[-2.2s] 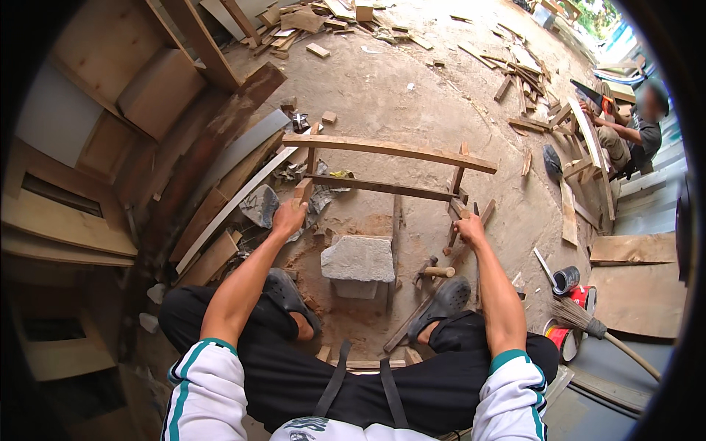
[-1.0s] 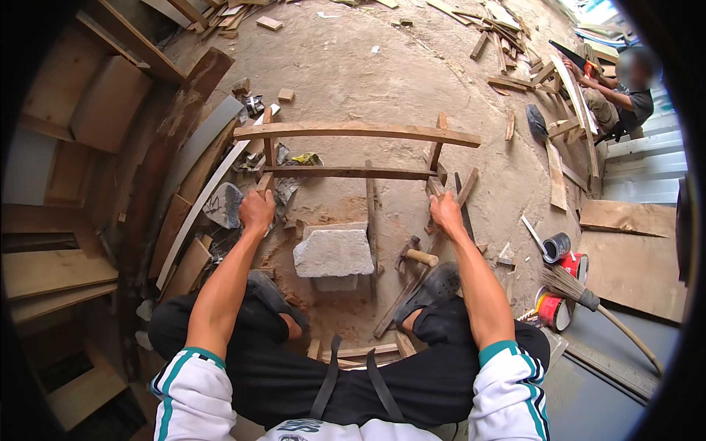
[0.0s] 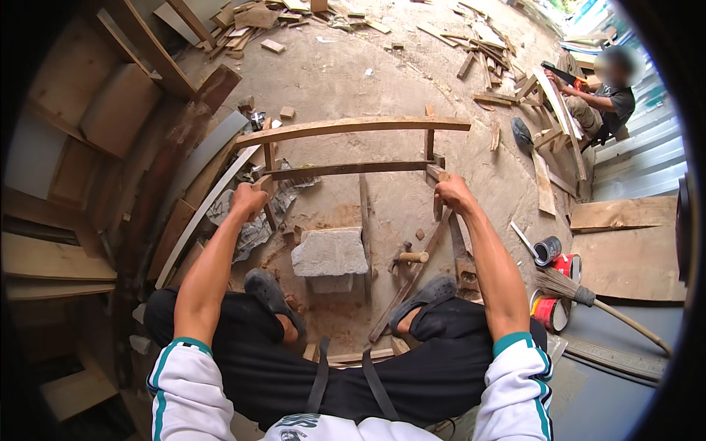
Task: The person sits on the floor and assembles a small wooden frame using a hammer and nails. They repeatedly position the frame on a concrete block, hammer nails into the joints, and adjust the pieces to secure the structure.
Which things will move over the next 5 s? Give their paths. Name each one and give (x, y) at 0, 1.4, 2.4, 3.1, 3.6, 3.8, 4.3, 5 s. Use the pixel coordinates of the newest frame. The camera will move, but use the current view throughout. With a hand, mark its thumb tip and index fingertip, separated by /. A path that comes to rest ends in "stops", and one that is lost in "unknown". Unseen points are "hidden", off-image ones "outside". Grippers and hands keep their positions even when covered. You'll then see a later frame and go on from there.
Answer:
wooden frame: (349, 166) (331, 175) (295, 225) (302, 225) (302, 224) (296, 221) (298, 236) (296, 226)
claw hammer with wooden handle: (409, 257) (409, 257) (409, 271) (354, 250) (352, 246) (354, 241) (358, 249) (360, 248)
left hand: (266, 195)/(259, 192) (176, 117)/(202, 132) (214, 118)/(240, 155) (224, 114)/(239, 150) (218, 140)/(253, 130) (210, 153)/(244, 136) (204, 162)/(239, 148) (197, 159)/(224, 152)
right hand: (439, 190)/(440, 191) (352, 261)/(354, 257) (412, 279)/(419, 273) (355, 259)/(367, 254) (355, 252)/(366, 247) (353, 247)/(364, 241) (359, 256)/(371, 249) (363, 256)/(373, 253)

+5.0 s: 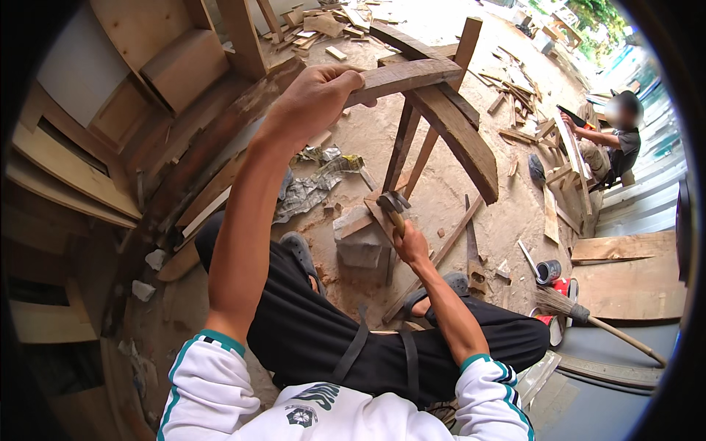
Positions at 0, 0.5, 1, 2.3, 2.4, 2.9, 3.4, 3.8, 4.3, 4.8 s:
wooden frame: (403, 140) (403, 139) (417, 137) (478, 213) (481, 221) (490, 208) (437, 183) (432, 196) (439, 178) (435, 177)
claw hammer with wooden handle: (398, 220) (400, 226) (447, 250) (438, 218) stops
left hand: (361, 82)/(369, 88) (359, 79)/(366, 81) (371, 75)/(371, 76) (388, 212)/(380, 211) (397, 219)/(393, 214) (402, 181)/(390, 175) (360, 158)/(347, 158) (336, 150)/(337, 149) (350, 139)/(353, 139) (334, 142)/(340, 143)
right hand: (396, 232)/(404, 232) (399, 237)/(408, 236) (434, 256)/(433, 260) (585, 231)/(560, 238) (585, 243)/(561, 248) (594, 262)/(575, 255) (541, 222)/(517, 223) (521, 241)/(500, 236) (523, 233)/(501, 226) (547, 218)/(520, 208)

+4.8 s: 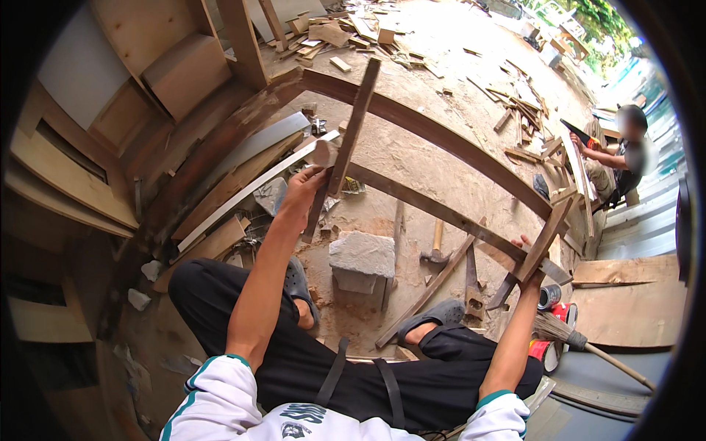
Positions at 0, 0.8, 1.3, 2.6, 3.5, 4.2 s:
wooden frame: (436, 207) (445, 215) (426, 220) (422, 217) (430, 204) (418, 204)
claw hammer with wooden handle: (437, 241) (437, 241) (437, 241) (437, 241) (441, 241) (429, 274)
left hand: (328, 170)/(335, 170) (337, 171)/(342, 170) (333, 158)/(326, 175) (328, 168)/(348, 171) (349, 150)/(356, 168) (342, 154)/(354, 174)
right hand: (550, 249)/(523, 237) (542, 252)/(521, 241) (523, 262)/(506, 256) (501, 237)/(493, 234) (436, 251)/(435, 245) (428, 271)/(436, 276)

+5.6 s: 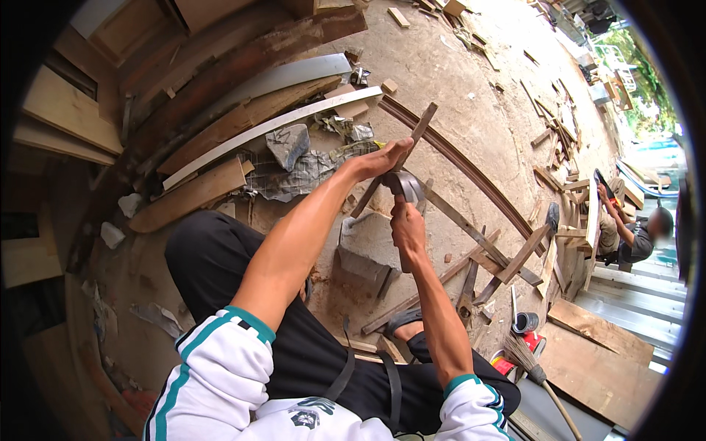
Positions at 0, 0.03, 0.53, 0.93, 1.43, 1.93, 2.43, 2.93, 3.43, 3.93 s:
claw hammer with wooden handle: (406, 209) (405, 210) (417, 213) (417, 209) (417, 214) (426, 210) (418, 204) (438, 261) (421, 287) (446, 310)
left hand: (414, 141)/(402, 146) (413, 139)/(401, 145) (411, 143)/(402, 145) (409, 143)/(399, 150) (410, 145)/(403, 154) (410, 141)/(404, 152) (405, 141)/(402, 155) (383, 148)/(390, 151) (379, 182)/(369, 171) (372, 178)/(356, 166)
right hand: (401, 198)/(398, 213) (402, 197)/(398, 213) (412, 208)/(403, 212) (414, 205)/(402, 219) (404, 214)/(399, 212) (411, 206)/(405, 210) (403, 198)/(402, 207) (430, 260)/(433, 270) (411, 289)/(418, 290) (525, 248)/(529, 257)

